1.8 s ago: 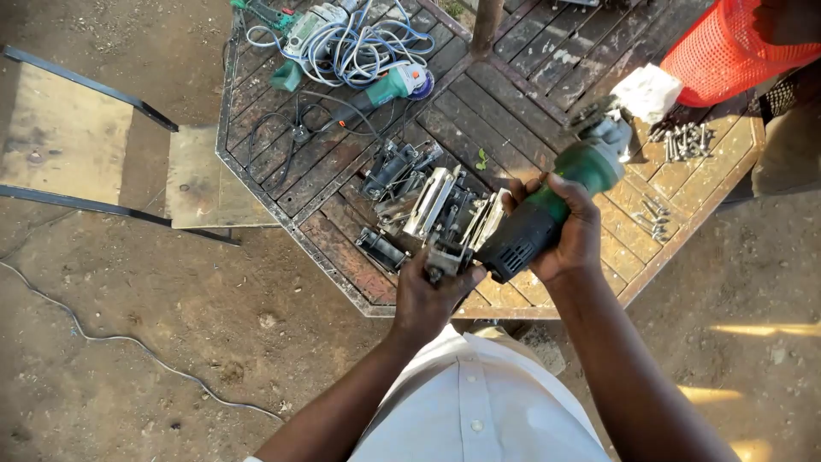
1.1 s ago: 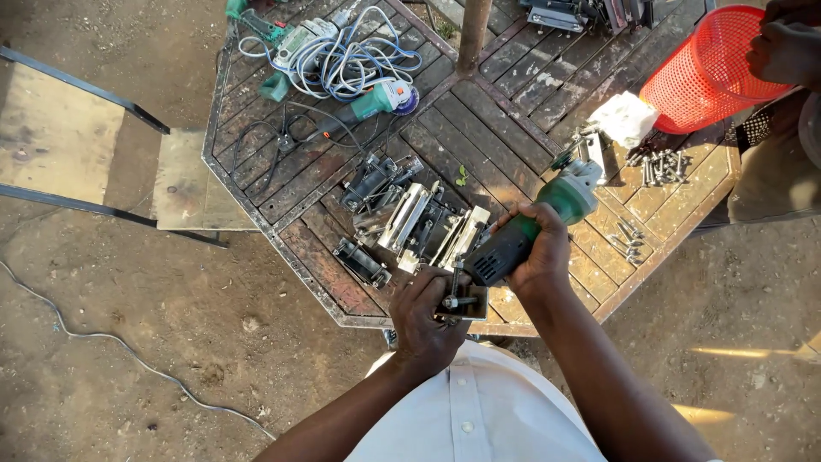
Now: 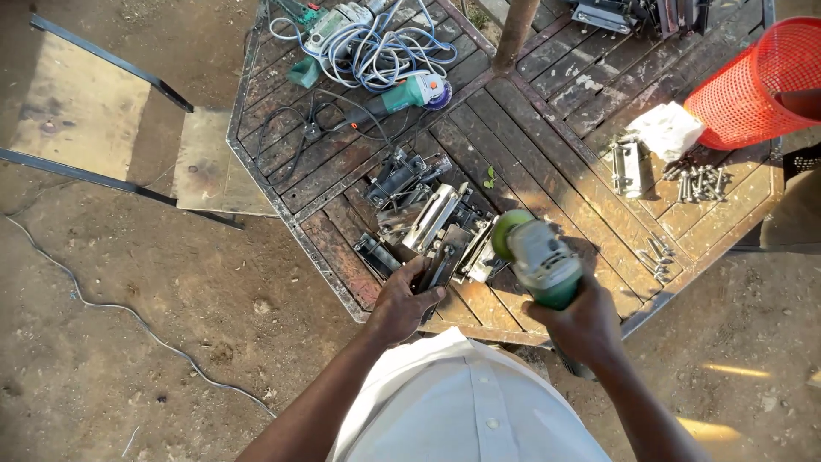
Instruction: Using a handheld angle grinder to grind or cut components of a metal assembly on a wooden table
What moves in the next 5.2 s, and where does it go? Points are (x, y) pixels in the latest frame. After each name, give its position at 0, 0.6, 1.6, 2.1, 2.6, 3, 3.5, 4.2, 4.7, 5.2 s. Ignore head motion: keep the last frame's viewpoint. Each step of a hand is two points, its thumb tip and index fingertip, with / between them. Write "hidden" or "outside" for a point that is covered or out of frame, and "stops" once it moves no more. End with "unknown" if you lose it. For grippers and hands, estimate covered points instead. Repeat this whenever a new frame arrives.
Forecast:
green angle grinder with yellow disc: (552, 282) (507, 292) (501, 283) (503, 280) (499, 297) (506, 298) (508, 304) (502, 315) (514, 318) (529, 319)
metal bracket assembly: (440, 267) (431, 284) (430, 282) (433, 282) (439, 266) (447, 259) (446, 252) (434, 232) (436, 235) (440, 248)
left hand: (440, 295)/(439, 274) (422, 302)/(421, 280) (433, 304)/(430, 284) (435, 309)/(435, 286) (394, 246)/(426, 253) (400, 234)/(451, 245) (423, 237)/(443, 237) (439, 240)/(421, 246) (434, 237)/(418, 239) (417, 223)/(432, 219)
right hand: (523, 310)/(555, 280) (493, 321)/(520, 281) (496, 314)/(520, 276) (498, 310)/(521, 272) (491, 328)/(515, 289) (499, 331)/(522, 289) (498, 336)/(526, 299) (502, 349)/(525, 317) (506, 354)/(530, 307) (520, 356)/(543, 314)

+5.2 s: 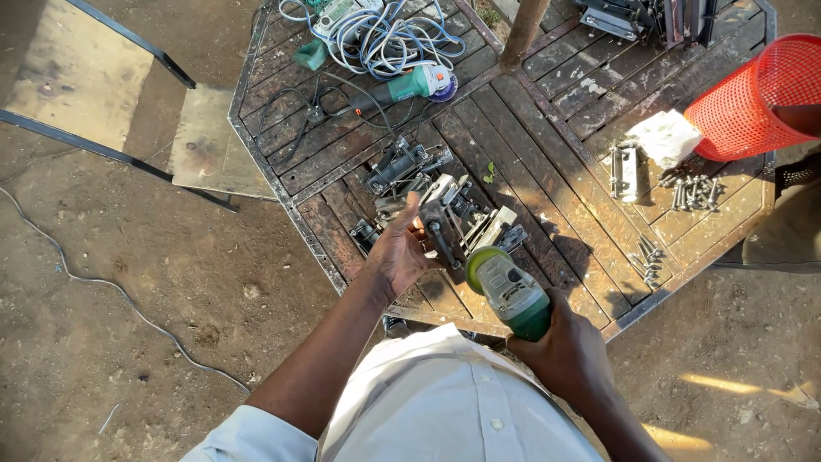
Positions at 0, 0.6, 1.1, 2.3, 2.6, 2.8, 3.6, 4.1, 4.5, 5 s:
green angle grinder with yellow disc: (522, 308) (529, 299) (523, 295) (510, 284) (508, 298) (519, 305) (507, 290) (510, 280) (507, 303) (501, 286)
metal bracket assembly: (439, 232) (443, 227) (443, 220) (440, 214) (433, 212) (424, 212) (425, 226) (429, 247) (421, 239) (428, 247)
left hand: (418, 204)/(432, 205) (419, 199)/(430, 190) (417, 189)/(426, 182) (416, 186)/(424, 187) (403, 178)/(420, 186) (388, 170)/(415, 185) (399, 186)/(408, 191) (395, 195)/(423, 214) (388, 190)/(416, 201) (402, 190)/(422, 208)
right hand: (511, 343)/(536, 304) (515, 334)/(538, 285) (506, 331)/(531, 288) (496, 321)/(517, 276) (497, 334)/(519, 290) (508, 341)/(532, 293) (500, 326)/(523, 285) (493, 314)/(516, 265) (495, 342)/(511, 288) (484, 323)/(494, 279)

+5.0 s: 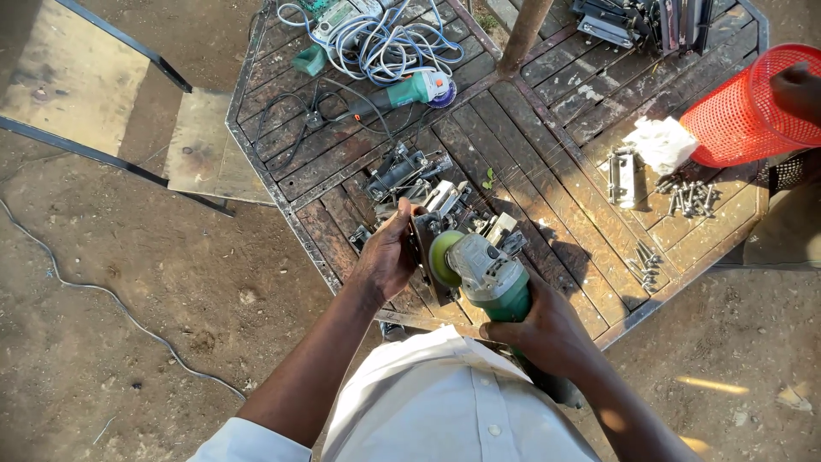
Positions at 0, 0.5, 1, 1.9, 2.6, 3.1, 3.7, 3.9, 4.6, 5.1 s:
green angle grinder with yellow disc: (503, 295) (502, 298) (500, 292) (503, 309) (509, 315) (502, 309) (501, 285) (506, 278) (500, 286) (508, 298)
metal bracket assembly: (430, 255) (431, 261) (431, 267) (419, 237) (403, 232) (415, 249) (429, 273) (431, 282) (422, 282) (424, 242)
left hand: (403, 199)/(423, 217) (405, 210)/(426, 224) (407, 212)/(427, 225) (386, 192)/(408, 205) (362, 179)/(387, 192) (384, 192)/(405, 206) (413, 213)/(433, 227) (420, 224)/(435, 236) (415, 224)/(427, 240) (396, 200)/(412, 212)
right hand: (487, 332)/(496, 288) (483, 336)/(494, 298) (473, 329)/(497, 273) (490, 351)/(501, 300) (495, 353)/(507, 301) (493, 344)/(516, 304) (485, 316)/(514, 272) (490, 307)/(520, 266) (491, 315)/(519, 274) (488, 338)/(498, 294)

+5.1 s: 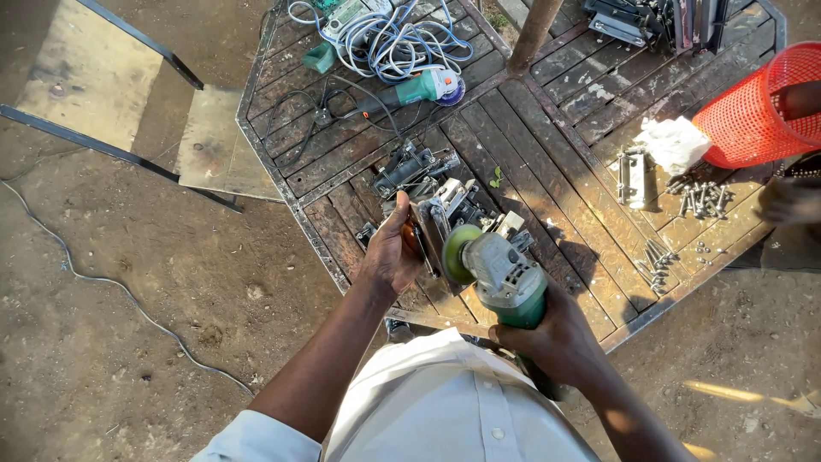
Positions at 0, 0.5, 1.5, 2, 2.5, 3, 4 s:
green angle grinder with yellow disc: (514, 295) (503, 287) (498, 289) (499, 280) (502, 283) (504, 282) (515, 296)
metal bracket assembly: (431, 239) (436, 238) (437, 215) (431, 215) (428, 207) (430, 209) (416, 221)
left hand: (403, 196)/(419, 209) (422, 219)/(431, 227) (398, 200)/(419, 200) (382, 199)/(408, 192) (375, 190)/(395, 188) (373, 186)/(398, 183) (365, 182)/(392, 191)
right hand: (494, 335)/(505, 292) (485, 328)/(490, 299) (481, 325)/(486, 290) (481, 321)/(488, 289) (477, 328)/(488, 295) (481, 323)/(490, 294) (494, 326)/(528, 284)

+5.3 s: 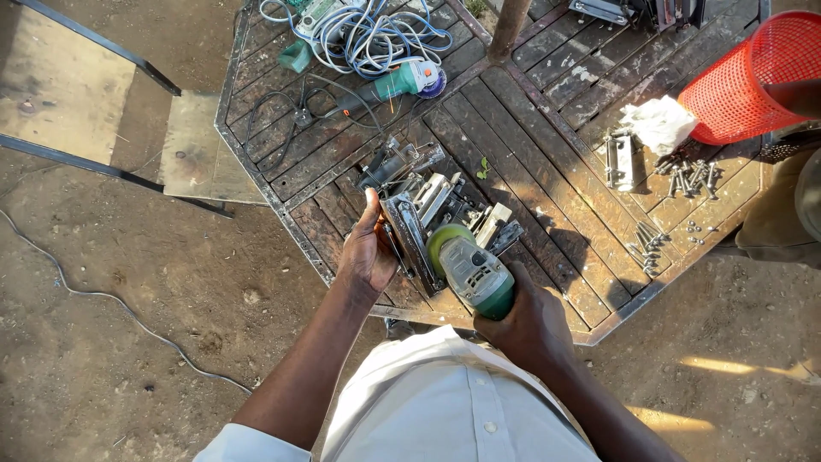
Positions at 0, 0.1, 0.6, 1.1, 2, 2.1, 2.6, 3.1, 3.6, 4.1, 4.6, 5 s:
green angle grinder with yellow disc: (486, 287) (485, 286) (489, 283) (492, 296) (500, 302) (503, 303) (519, 302) (522, 296) (518, 276) (522, 281) (533, 298) (550, 311)
metal bracket assembly: (410, 244) (409, 242) (412, 240) (412, 244) (403, 230) (401, 227) (407, 221) (427, 210) (441, 209) (441, 212) (456, 238) (442, 234)
left hand: (373, 186)/(397, 198) (373, 185)/(397, 196) (374, 186)/(400, 192) (380, 190)/(405, 198) (357, 182)/(391, 181) (360, 178)/(384, 184) (357, 195)/(377, 197) (362, 191)/(382, 189) (397, 207)/(408, 196) (401, 217)/(409, 207) (404, 219)/(419, 218) (388, 220)/(402, 234)
right hand: (472, 318)/(497, 274) (472, 318)/(497, 276) (484, 313)/(495, 281) (487, 330)/(497, 275) (496, 338)/(510, 293) (500, 339)/(515, 298) (506, 341)/(522, 293) (511, 338)/(517, 297) (503, 324)/(508, 286) (509, 329)/(511, 291) (523, 342)/(523, 299) (549, 358)/(541, 309)

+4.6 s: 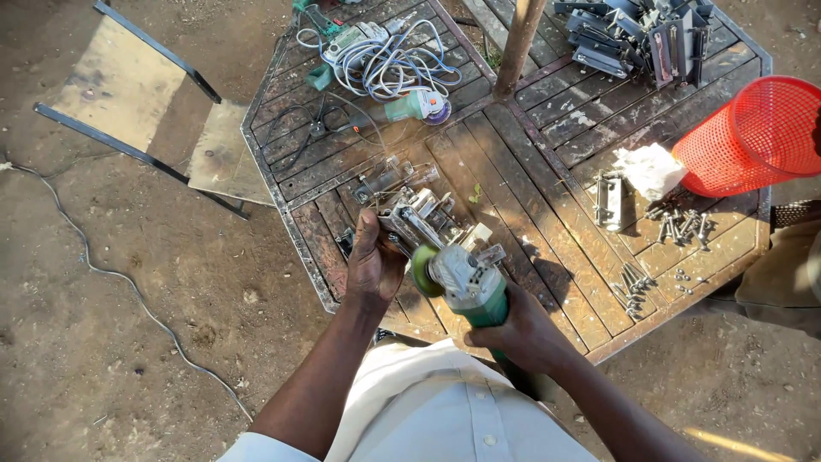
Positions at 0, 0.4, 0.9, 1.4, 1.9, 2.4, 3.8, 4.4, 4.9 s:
green angle grinder with yellow disc: (480, 299) (500, 318) (496, 317) (497, 314) (493, 311) (511, 313) (451, 283) (441, 274) (441, 263)
metal bracket assembly: (413, 232) (405, 231) (410, 232) (407, 232) (399, 231) (366, 215) (389, 213) (390, 226) (398, 237)
left hand: (367, 208)/(380, 209) (356, 209)/(368, 225) (360, 211)/(380, 210) (347, 214)/(365, 206) (343, 218)/(359, 210) (299, 200)/(342, 189) (373, 198)/(379, 206) (357, 179)/(379, 208) (352, 183)/(389, 218)
right hand: (463, 338)/(473, 301) (491, 362)/(494, 317) (484, 356)/(483, 311) (482, 354)/(490, 323) (476, 354)/(483, 322) (495, 351)/(499, 322) (442, 316)/(474, 289) (430, 307)/(460, 275) (430, 298)/(461, 272)

